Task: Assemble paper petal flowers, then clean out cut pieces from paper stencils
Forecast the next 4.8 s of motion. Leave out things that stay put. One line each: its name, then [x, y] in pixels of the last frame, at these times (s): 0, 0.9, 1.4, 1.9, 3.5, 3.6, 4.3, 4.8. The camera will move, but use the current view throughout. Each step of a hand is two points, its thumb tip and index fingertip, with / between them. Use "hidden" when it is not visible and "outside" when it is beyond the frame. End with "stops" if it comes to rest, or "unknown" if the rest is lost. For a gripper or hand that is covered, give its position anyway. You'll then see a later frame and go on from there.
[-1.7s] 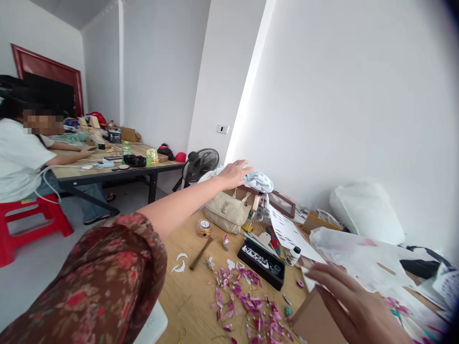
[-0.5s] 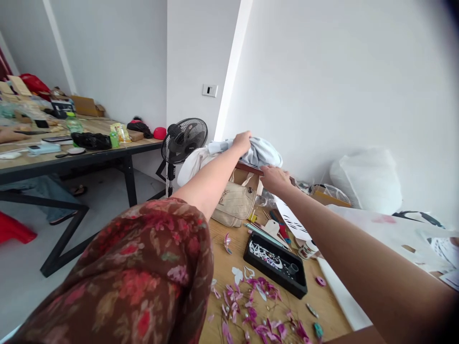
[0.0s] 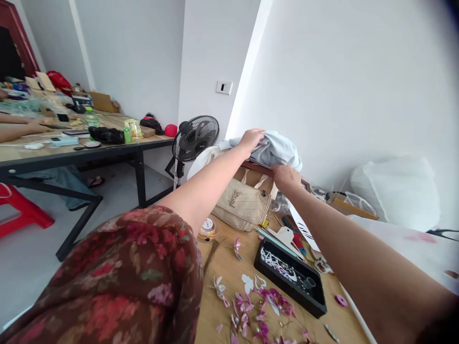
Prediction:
light blue cloth: [275, 151] [290, 143] [288, 135] stops
stack of white paper stencils: hidden [273, 166] [276, 168] [266, 154] [268, 155] [267, 155] [268, 149] [258, 144]
left hand: [265, 138]/[271, 133] [269, 135]/[273, 127] [262, 160]/[262, 162] [261, 172]/[263, 175] [265, 156]/[262, 157] [264, 154]/[261, 156] [259, 98]/[275, 105] [266, 187]/[270, 191]
right hand: [276, 171]/[271, 171] [301, 172]/[294, 173] [298, 176]/[293, 178] [290, 166]/[287, 166] [291, 162]/[286, 162] [290, 164]/[283, 163] [292, 158]/[290, 158] [291, 152]/[287, 156]

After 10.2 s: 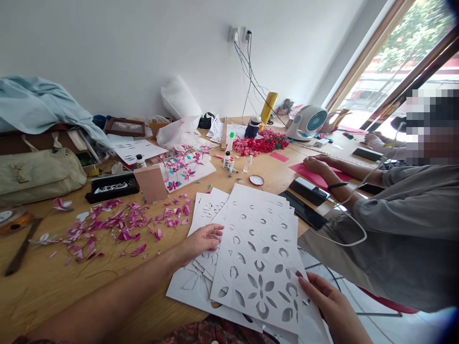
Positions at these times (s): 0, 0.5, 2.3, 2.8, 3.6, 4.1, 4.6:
flower and crescent pattern stencil: [258, 254] [248, 238] [209, 205] [191, 195] [168, 187] [169, 190] [172, 193]
wavy heart pattern stencil: hidden hidden [254, 204] [254, 204] [237, 240] [233, 239] [222, 238]
left hand: [221, 243]/[226, 229] [207, 214]/[217, 215] [180, 222]/[187, 221] [162, 209]/[170, 207] [147, 201]/[151, 189] [149, 203]/[154, 193] [152, 204]/[155, 192]
right hand: [297, 275]/[295, 276] [293, 256]/[291, 248] unknown

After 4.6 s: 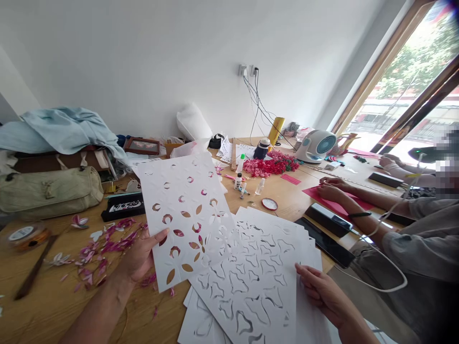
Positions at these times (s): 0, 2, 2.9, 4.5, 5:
flower and crescent pattern stencil: [186, 216] [178, 204] [148, 178] [147, 178] [119, 172]
wavy heart pattern stencil: [247, 277] hidden [192, 220] [187, 222] [168, 208]
oval chain pattern stencil: hidden [287, 263] [287, 263] [266, 270] [288, 250]
left hand: [170, 229]/[172, 215] [175, 227]/[181, 224] [164, 222]/[171, 213] [160, 225]/[167, 213] [138, 216]/[141, 205]

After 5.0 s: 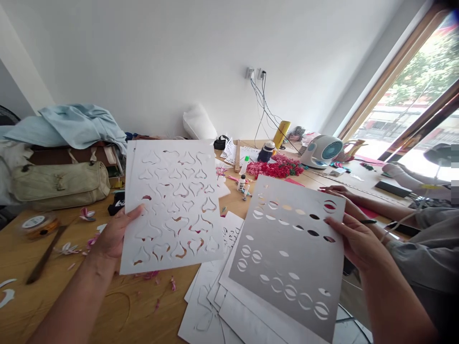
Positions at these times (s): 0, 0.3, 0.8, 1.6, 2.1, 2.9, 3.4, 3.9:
flower and crescent pattern stencil: [130, 167] [124, 163] [169, 179] [158, 175] [115, 168] stops
wavy heart pattern stencil: [173, 204] [167, 203] [169, 224] [163, 200] [134, 171] stops
oval chain pattern stencil: [290, 250] [286, 242] [203, 235] [188, 225] [174, 206] [181, 203] stops
left hand: [145, 210]/[148, 200] [145, 211]/[147, 201] [176, 223]/[185, 216] [173, 222]/[181, 213] [149, 208]/[155, 195] stops
right hand: [324, 219]/[323, 210] [320, 199]/[318, 191] [256, 181]/[255, 176] [250, 177]/[247, 180] [222, 226]/[219, 221] [212, 233]/[211, 228] [213, 233]/[216, 231] [213, 232]/[213, 226]

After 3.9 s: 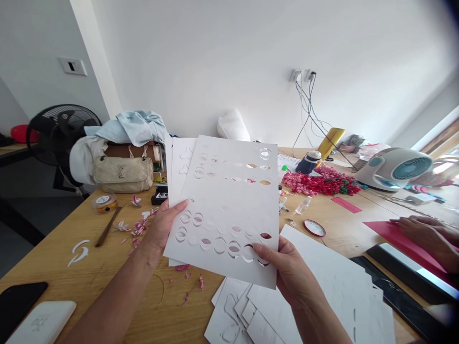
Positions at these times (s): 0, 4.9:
oval chain pattern stencil: [228, 207] [175, 152]
left hand: [190, 203]/[193, 194] [164, 153]/[157, 145]

